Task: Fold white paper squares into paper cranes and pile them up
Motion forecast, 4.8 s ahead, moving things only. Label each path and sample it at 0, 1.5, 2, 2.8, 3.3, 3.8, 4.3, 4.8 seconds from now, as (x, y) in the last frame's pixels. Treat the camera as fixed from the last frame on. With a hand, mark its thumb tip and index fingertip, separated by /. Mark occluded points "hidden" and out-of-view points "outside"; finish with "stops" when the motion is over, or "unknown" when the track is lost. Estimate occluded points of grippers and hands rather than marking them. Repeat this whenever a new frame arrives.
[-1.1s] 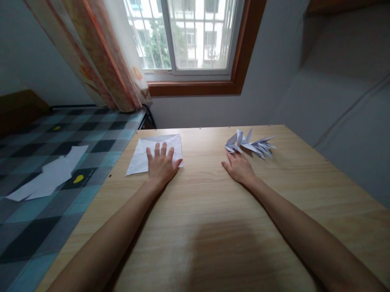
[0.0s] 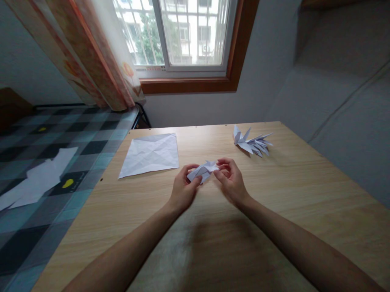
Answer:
white paper crane: (204, 172) (212, 173) (211, 169) (211, 178) (210, 177) (214, 174) (209, 177) (208, 178)
left hand: (203, 178)/(200, 169) (214, 192)/(207, 186) (211, 186)/(205, 181) (203, 179)/(206, 182) (207, 181)/(200, 179) (211, 184)/(209, 189) (212, 184)/(207, 178) (208, 181)/(203, 181)
right hand: (213, 172)/(217, 163) (209, 180)/(214, 171) (208, 184)/(212, 172) (210, 180)/(210, 179) (210, 177)/(210, 181) (215, 173)/(218, 178) (208, 180)/(214, 176) (208, 182)/(211, 184)

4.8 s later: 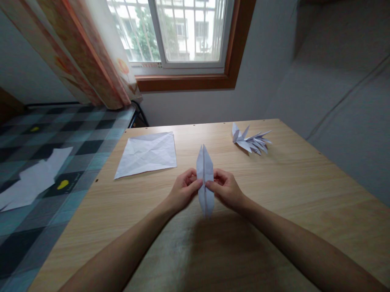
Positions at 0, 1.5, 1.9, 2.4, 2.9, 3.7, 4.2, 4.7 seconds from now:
white paper crane: (205, 178) (205, 183) (206, 180) (207, 180) (210, 185) (208, 185) (209, 187) (207, 183)
left hand: (205, 181)/(201, 181) (202, 175)/(201, 175) (204, 182)/(198, 180) (205, 184)/(202, 169) (207, 184)/(206, 171) (207, 182)/(202, 176) (209, 184)/(204, 178) (205, 180)/(200, 175)
right hand: (205, 182)/(209, 184) (208, 181)/(202, 170) (207, 181)/(203, 173) (211, 176)/(212, 160) (211, 185)/(210, 168) (209, 189)/(207, 177) (209, 191)/(206, 183) (209, 185)/(209, 178)

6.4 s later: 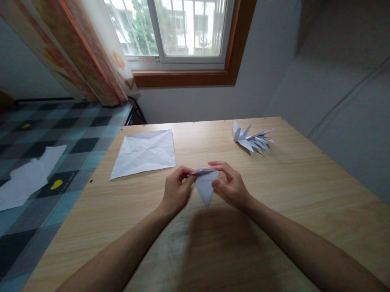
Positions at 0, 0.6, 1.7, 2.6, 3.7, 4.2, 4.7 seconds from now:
white paper crane: (205, 182) (205, 178) (205, 187) (193, 176) (203, 182) (201, 182) (199, 183)
left hand: (197, 174)/(196, 175) (197, 174)/(196, 169) (202, 178)/(191, 169) (189, 172)/(181, 166) (190, 178)/(187, 182) (189, 173)/(186, 175) (187, 173)/(188, 174)
right hand: (213, 178)/(208, 171) (207, 178)/(205, 177) (200, 211)/(217, 201) (209, 184)/(207, 171) (200, 197)/(208, 191) (202, 208)/(207, 188) (217, 197)/(210, 181)

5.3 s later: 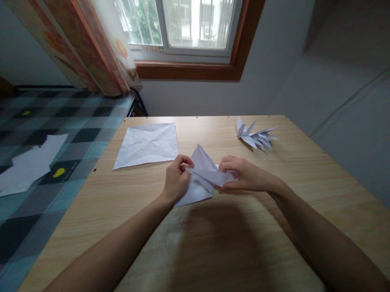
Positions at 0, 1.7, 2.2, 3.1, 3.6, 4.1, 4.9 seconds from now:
white paper crane: (200, 176) (228, 161) (209, 153) (154, 143) (149, 142) stops
white paper crane: (246, 134) (246, 134) (246, 134) (245, 132) (219, 144) (209, 162) (217, 163)
left hand: (193, 167)/(192, 167) (209, 185)/(205, 156) (180, 151)/(179, 163) (143, 143)/(133, 133) (175, 149)/(170, 139) (210, 174)/(203, 153) (215, 179)/(212, 169)
right hand: (220, 189)/(222, 181) (238, 151)/(237, 150) (228, 160)/(227, 151) (246, 150)/(246, 144) (233, 156)/(224, 151) (222, 169)/(217, 171) (214, 170)/(209, 166)

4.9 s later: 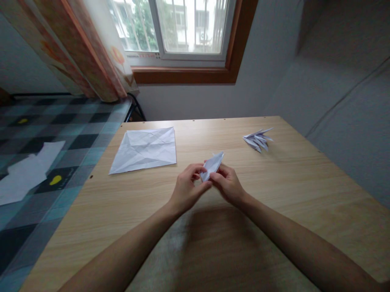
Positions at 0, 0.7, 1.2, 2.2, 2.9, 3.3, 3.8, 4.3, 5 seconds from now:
white paper crane: (211, 167) (210, 166) (204, 167) (206, 174) (207, 180) (201, 169) (202, 167) (202, 175) (206, 176)
left hand: (212, 183)/(208, 173) (208, 180)/(203, 175) (202, 175)/(196, 167) (205, 180)/(198, 173) (204, 179)/(207, 175) (204, 174)/(198, 173) (201, 173)/(200, 174) (205, 178)/(203, 173) (203, 174)/(198, 168)
right hand: (210, 174)/(205, 170) (207, 178)/(211, 174) (207, 175)/(215, 167) (208, 175)/(210, 175) (212, 177)/(212, 181) (204, 180)/(208, 176) (202, 185)/(200, 184) (204, 179)/(209, 170) (210, 173)/(213, 171)

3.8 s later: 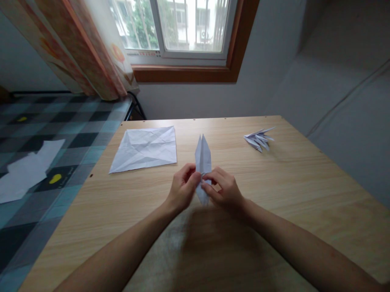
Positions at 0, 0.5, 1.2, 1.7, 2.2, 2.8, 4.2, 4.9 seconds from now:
white paper crane: (203, 167) (203, 175) (207, 176) (208, 179) (207, 176) (203, 175) (202, 182) (203, 173)
left hand: (202, 173)/(201, 173) (206, 177)/(203, 173) (204, 174)/(198, 167) (204, 173)/(201, 177) (207, 178)/(194, 177) (204, 184)/(202, 168) (206, 177)/(199, 168) (202, 174)/(198, 168)
right hand: (203, 184)/(201, 183) (204, 179)/(210, 170) (211, 172)/(214, 170) (210, 176)/(211, 174) (211, 173)/(213, 171) (208, 174)/(211, 173) (206, 185)/(212, 180) (209, 177)/(212, 171)

